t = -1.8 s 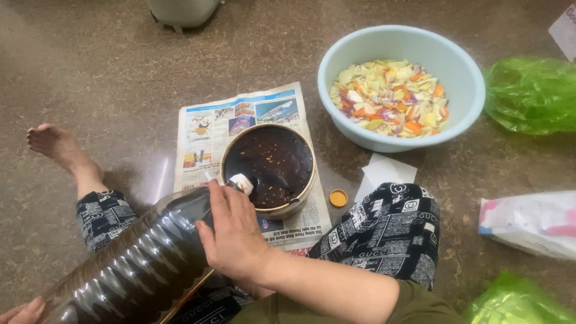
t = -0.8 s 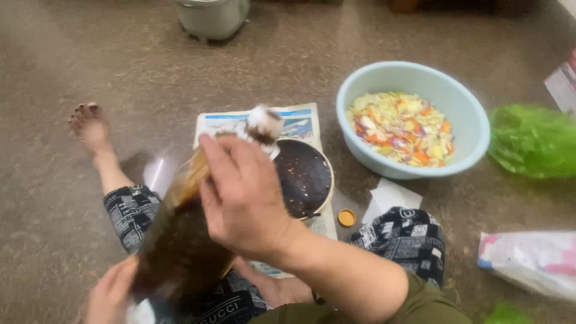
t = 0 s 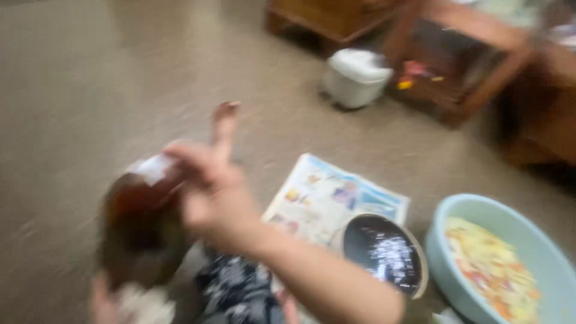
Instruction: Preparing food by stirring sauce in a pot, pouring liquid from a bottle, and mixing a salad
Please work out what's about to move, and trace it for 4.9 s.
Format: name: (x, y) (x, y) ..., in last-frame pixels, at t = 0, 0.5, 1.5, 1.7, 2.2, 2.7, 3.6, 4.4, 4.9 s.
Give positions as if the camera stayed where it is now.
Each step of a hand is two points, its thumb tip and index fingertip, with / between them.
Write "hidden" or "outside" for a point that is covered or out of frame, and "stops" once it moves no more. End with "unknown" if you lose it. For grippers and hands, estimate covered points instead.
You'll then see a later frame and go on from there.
large plastic bottle of dark sauce: (144, 229) (124, 280) (152, 267) stops
metal ladle: hidden hidden hidden hidden (376, 272) (412, 237) (414, 248) (387, 265) (404, 262)
crumpled white tissue: (144, 306) (212, 309) (338, 316) (324, 286) (323, 305) stops
left hand: (148, 245)/(151, 241) (208, 289)/(194, 294) (314, 311)/(314, 289) (314, 309)/(306, 263) (305, 301)/(290, 281) (304, 302)/(294, 274) (303, 302)/(294, 279) stops
right hand: (196, 187)/(169, 154) (140, 291)/(107, 255) outside outside (377, 279)/(376, 268) (438, 265)/(435, 254) (469, 268)/(457, 262) (438, 279)/(430, 274) (409, 273)/(406, 263)

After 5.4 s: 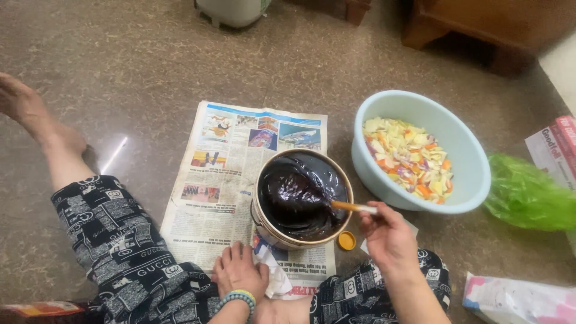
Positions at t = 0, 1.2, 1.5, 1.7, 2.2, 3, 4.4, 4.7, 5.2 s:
metal ladle: (335, 204) (349, 175) (351, 189) (362, 196) (355, 175) (347, 197) (338, 209) (301, 219) (348, 206)
right hand: (382, 205)/(373, 203) (399, 196)/(391, 192) (366, 218)/(360, 208) (401, 203)/(392, 201) (410, 196)/(394, 190) (401, 199)/(391, 198) (352, 222)/(346, 213) (333, 258)/(318, 250) (389, 242)/(374, 247)

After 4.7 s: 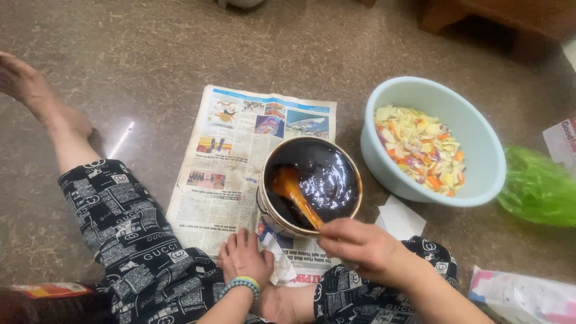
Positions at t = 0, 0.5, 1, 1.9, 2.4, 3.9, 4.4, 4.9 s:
metal ladle: (304, 206) (353, 195) (352, 166) (334, 168) (359, 185) (360, 188) (343, 194) (356, 188)
right hand: (336, 246)/(321, 238) (394, 232)/(379, 237) (378, 183)/(371, 175) (361, 203)/(349, 198) (424, 178)/(412, 176) (393, 206)/(385, 201) (400, 188)/(393, 186) (381, 210)/(373, 202)

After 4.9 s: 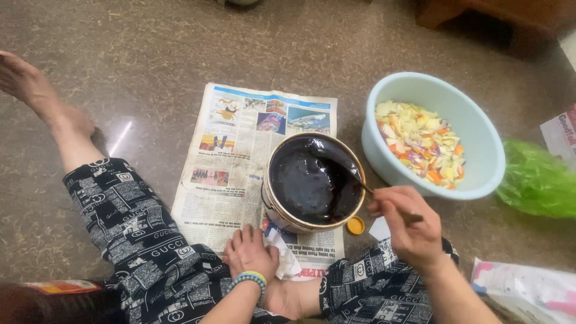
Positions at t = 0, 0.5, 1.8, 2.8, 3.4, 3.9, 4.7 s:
metal ladle: (360, 184) (363, 178) (370, 156) (366, 155) (377, 183) (382, 161) (385, 183)
right hand: (385, 204)/(377, 197) (416, 181)/(404, 179) (425, 179)/(411, 175) (414, 174)/(401, 169) (431, 178)/(413, 179) (426, 177)/(414, 173) (431, 182)/(420, 182)

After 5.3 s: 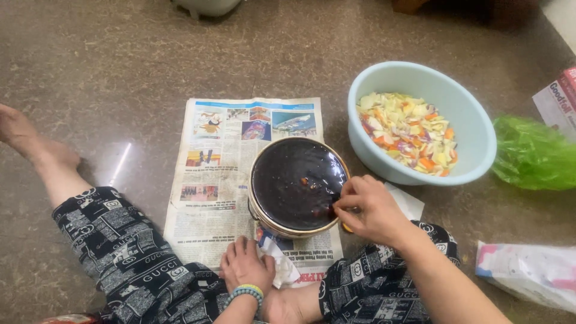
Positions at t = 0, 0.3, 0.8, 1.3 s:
metal ladle: (333, 210) (341, 196) (325, 190) (317, 184)
right hand: (340, 213)/(337, 211) (347, 196)/(346, 193) (338, 179)/(323, 168) (329, 171)/(315, 167)

